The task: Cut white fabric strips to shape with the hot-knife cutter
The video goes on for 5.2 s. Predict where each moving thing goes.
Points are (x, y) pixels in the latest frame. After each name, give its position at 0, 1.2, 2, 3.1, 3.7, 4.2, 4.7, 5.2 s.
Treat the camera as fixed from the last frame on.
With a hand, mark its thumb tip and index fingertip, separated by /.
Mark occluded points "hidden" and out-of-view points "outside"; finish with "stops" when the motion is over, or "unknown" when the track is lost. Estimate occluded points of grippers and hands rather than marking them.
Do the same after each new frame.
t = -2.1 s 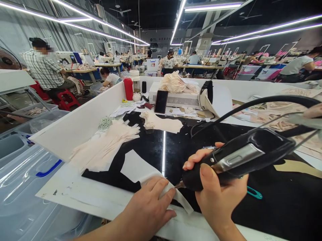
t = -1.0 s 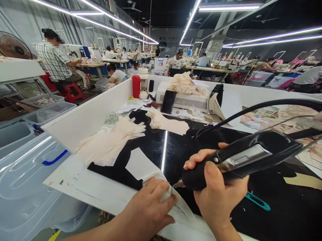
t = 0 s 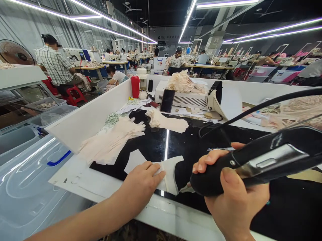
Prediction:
black hot-knife cutter: (257, 164) (256, 168) (252, 166) (232, 152) (243, 163) (244, 162) (227, 154) (224, 152)
white fabric piece: (160, 170) (152, 175) (155, 172) (153, 176) (157, 177) (160, 180) (160, 181) (161, 185)
left hand: (147, 179)/(162, 175) (174, 199)/(179, 201) (172, 195)/(177, 194) (171, 198)/(179, 193) (175, 202)/(175, 193) (168, 197)/(172, 192) (166, 197)/(172, 190) (170, 215)/(174, 195)
right hand: (220, 161)/(234, 146) (212, 167)/(227, 153) (213, 166)/(228, 151) (199, 150)/(218, 140) (204, 162)/(220, 148) (202, 162)/(218, 149) (192, 154)/(208, 147) (189, 154)/(204, 146)

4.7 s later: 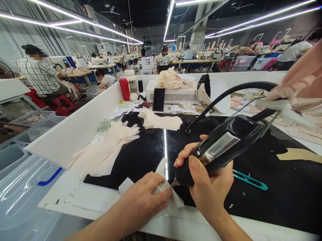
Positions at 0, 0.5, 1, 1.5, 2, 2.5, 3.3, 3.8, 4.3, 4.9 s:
black hot-knife cutter: (220, 149) (218, 147) (221, 150) (223, 153) (226, 153) (221, 149) (215, 142) (208, 139) (210, 121) (257, 119)
white fabric piece: (160, 184) (162, 188) (163, 203) (164, 202) (165, 203) (166, 203) (168, 203) (168, 202) (156, 197) (150, 192)
left hand: (168, 200)/(174, 192) (174, 218)/(176, 197) (164, 183)/(168, 185) (159, 195)/(166, 188) (160, 197)/(167, 188) (162, 198)/(169, 188) (163, 197)/(169, 188) (163, 197)/(171, 187) (154, 171)/(161, 168) (153, 164)/(157, 168)
right hand: (186, 154)/(201, 144) (184, 153)/(198, 143) (187, 156)/(203, 145) (186, 158)/(203, 151) (193, 157)/(203, 145) (184, 150)/(197, 144) (179, 145)/(193, 136) (177, 142)/(188, 138) (192, 132)/(199, 124) (176, 167)/(172, 154)

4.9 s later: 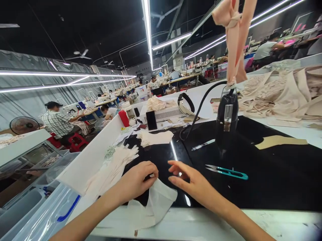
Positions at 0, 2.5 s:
white fabric piece: (153, 204) (170, 214)
teal thread snips: (227, 173) (204, 207)
left hand: (153, 177)/(157, 180) (171, 200)/(164, 192)
right hand: (169, 175)/(167, 165) (186, 211)/(187, 216)

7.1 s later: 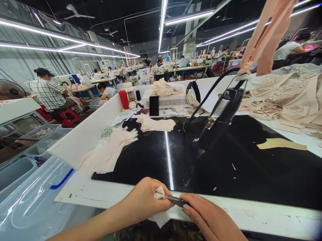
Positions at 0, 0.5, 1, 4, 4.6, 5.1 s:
white fabric piece: (160, 209) (161, 209) (163, 209) (147, 146) (155, 125) (155, 125)
left hand: (171, 205)/(170, 207) (171, 206)/(170, 207) (173, 207)/(170, 210) (147, 136)/(147, 138) (146, 128)/(149, 128) (148, 121)/(150, 125)

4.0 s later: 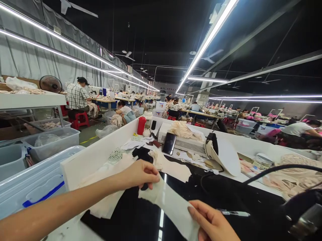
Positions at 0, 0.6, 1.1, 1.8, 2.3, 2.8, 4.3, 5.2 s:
white fabric piece: (171, 204) (169, 166) (169, 166) (172, 166) stops
white fabric piece: hidden hidden hidden hidden (115, 180) (132, 196) outside outside
left hand: (162, 180)/(160, 180) (156, 163)/(158, 164) (161, 157)/(161, 161) (147, 156)/(146, 152) (122, 171)/(118, 170) (137, 191)/(135, 195) (166, 220)/(153, 229) outside/(182, 240)

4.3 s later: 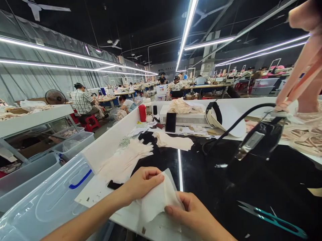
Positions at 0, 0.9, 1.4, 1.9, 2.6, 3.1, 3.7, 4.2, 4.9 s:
black hot-knife cutter: (254, 144) (254, 144) (240, 143) (225, 143) (217, 142) (217, 142) (214, 142) (213, 141) (214, 139)
white fabric piece: (160, 197) (188, 201) (190, 206) (174, 204) (175, 205) (174, 205) (173, 205) (171, 204) (169, 200)
left hand: (168, 176)/(162, 185) (187, 193)/(189, 192) (202, 210)/(204, 206) (211, 219)/(205, 201) (212, 218)/(207, 202) (212, 216)/(207, 203) (211, 218)/(206, 201) (207, 215)/(202, 201) (203, 214)/(200, 198)
right hand: (163, 210)/(163, 213) (215, 221)/(213, 220) unknown

